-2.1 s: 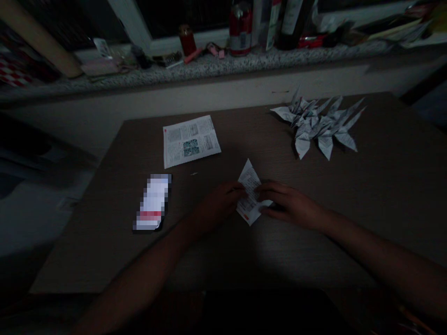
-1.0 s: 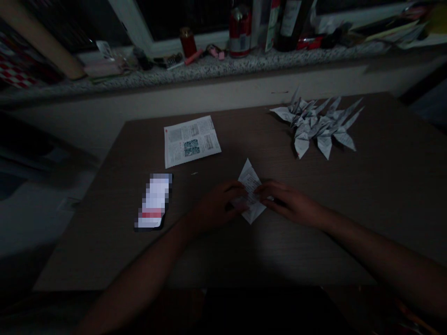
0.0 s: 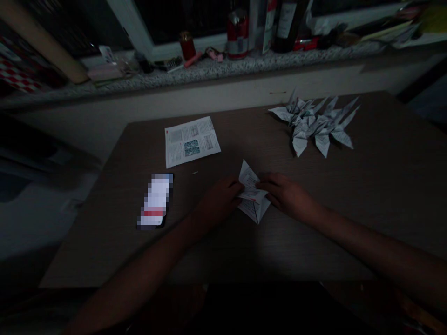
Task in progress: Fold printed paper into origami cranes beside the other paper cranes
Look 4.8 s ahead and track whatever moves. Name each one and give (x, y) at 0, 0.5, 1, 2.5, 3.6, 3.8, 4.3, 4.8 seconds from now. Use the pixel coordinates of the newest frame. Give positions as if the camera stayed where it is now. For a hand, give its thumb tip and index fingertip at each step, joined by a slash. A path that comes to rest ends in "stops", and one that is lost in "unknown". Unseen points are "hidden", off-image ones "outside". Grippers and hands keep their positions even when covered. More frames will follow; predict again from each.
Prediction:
left hand: (239, 199)/(245, 191) (239, 197)/(243, 193) (238, 194)/(240, 192) (243, 185)/(244, 177) (233, 180)/(233, 176) (243, 183)/(244, 176) (246, 184)/(243, 179) (246, 185)/(248, 180)
right hand: (265, 193)/(254, 189) (264, 191)/(255, 190) (264, 190)/(256, 189) (254, 183)/(249, 172) (255, 184)/(256, 172) (256, 184)/(253, 173) (261, 186)/(258, 179) (262, 184)/(258, 180)

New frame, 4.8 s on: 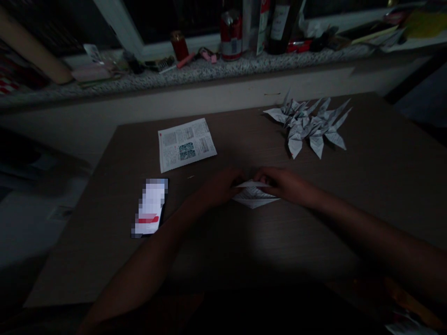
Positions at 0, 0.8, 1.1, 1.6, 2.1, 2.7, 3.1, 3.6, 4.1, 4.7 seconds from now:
partly folded printed paper: (252, 194) (252, 202) (252, 204) (254, 204) (252, 204) (256, 206) (260, 211) (266, 202) stops
left hand: (243, 188)/(245, 183) (254, 195)/(251, 188) (250, 189)/(250, 191) (246, 190)/(246, 192) (249, 188)/(246, 195) (249, 192)/(244, 197) (257, 195)/(255, 196) (249, 196)/(252, 190) (243, 183)/(244, 181) (237, 179)/(243, 179)
right hand: (259, 187)/(255, 183) (259, 194)/(258, 192) (257, 193)/(258, 190) (261, 187)/(266, 190) (274, 183)/(266, 195) (270, 183)/(261, 185) (261, 193)/(262, 197) (266, 191)/(267, 195) (262, 190)/(263, 196) (263, 192)/(263, 197)

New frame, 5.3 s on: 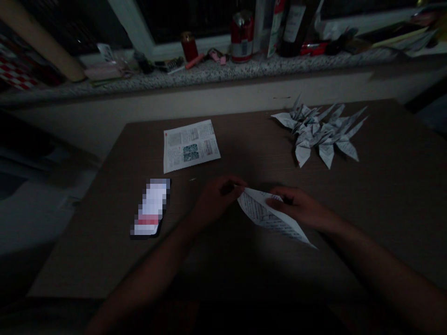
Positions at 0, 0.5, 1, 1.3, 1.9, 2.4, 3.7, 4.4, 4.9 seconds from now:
partly folded printed paper: (270, 211) (273, 211) (271, 221) (272, 226) (272, 214) (261, 203) (253, 203) (255, 193) (258, 196)
left hand: (245, 188)/(246, 187) (243, 188)/(244, 181) (255, 204)/(254, 207) (257, 207)/(255, 209) (248, 201)/(246, 204) (233, 190)/(232, 196) (238, 207)/(248, 203) (252, 208)/(248, 193) (247, 199)/(247, 193)
right hand: (265, 202)/(266, 208) (268, 200)/(268, 206) (263, 207)/(264, 213) (262, 208)/(260, 213) (274, 198)/(271, 206) (279, 201)/(280, 206) (267, 186)/(261, 185) (269, 196)/(265, 188) (271, 195)/(260, 186)

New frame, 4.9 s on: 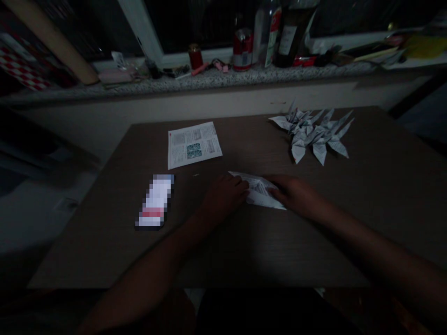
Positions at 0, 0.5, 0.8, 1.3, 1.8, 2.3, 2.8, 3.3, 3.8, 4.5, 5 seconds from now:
partly folded printed paper: (258, 191) (255, 196) (255, 198) (256, 200) (255, 200) (252, 201) (255, 195) (257, 195) (258, 195) (258, 199) (257, 193)
left hand: (247, 193)/(247, 188) (244, 190)/(247, 186) (244, 192)/(252, 188) (247, 201)/(253, 192) (248, 201)/(252, 186) (252, 190)/(250, 190) (249, 185)/(246, 186) (252, 186)/(248, 187) (250, 189)/(249, 183) (255, 201)/(256, 195) (251, 197)/(257, 191)
right hand: (270, 189)/(260, 181) (268, 188)/(254, 185) (268, 190)/(254, 187) (267, 198)/(256, 195) (264, 197)/(255, 190) (263, 198)/(256, 188) (274, 181)/(269, 178) (276, 174)/(272, 174) (277, 174)/(275, 173) (276, 174)/(273, 175) (275, 176)/(272, 178)

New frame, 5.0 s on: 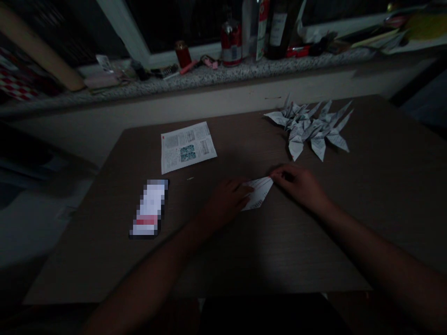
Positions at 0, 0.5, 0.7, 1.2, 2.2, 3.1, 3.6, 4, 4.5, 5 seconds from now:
left hand: (248, 199)/(254, 192) (255, 207)/(258, 194) (254, 205)/(258, 195) (253, 205)/(259, 194) (251, 217)/(254, 192) (233, 222)/(232, 199) (248, 228)/(252, 201) (248, 228)/(253, 200) (248, 228)/(253, 200) (248, 211)/(251, 194)
right hand: (272, 176)/(270, 177) (257, 207)/(247, 181) (260, 207)/(250, 180) (279, 189)/(273, 165) (253, 202)/(245, 178) (252, 202)/(245, 180) (253, 202)/(244, 180) (259, 203)/(251, 177) (277, 196)/(270, 171) (264, 200)/(250, 189)

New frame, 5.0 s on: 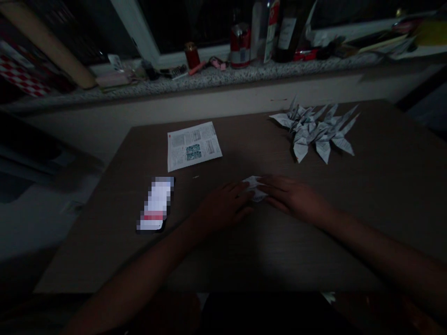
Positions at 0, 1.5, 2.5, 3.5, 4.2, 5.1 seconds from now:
left hand: (252, 210)/(255, 194) (255, 202)/(257, 199) (253, 191)/(248, 194) (247, 207)/(253, 197) (247, 209)/(254, 194) (251, 210)/(257, 207)
right hand: (268, 200)/(255, 188) (265, 201)/(260, 201) (262, 193)/(260, 192) (268, 203)/(256, 199) (272, 207)/(258, 199) (267, 210)/(262, 207)

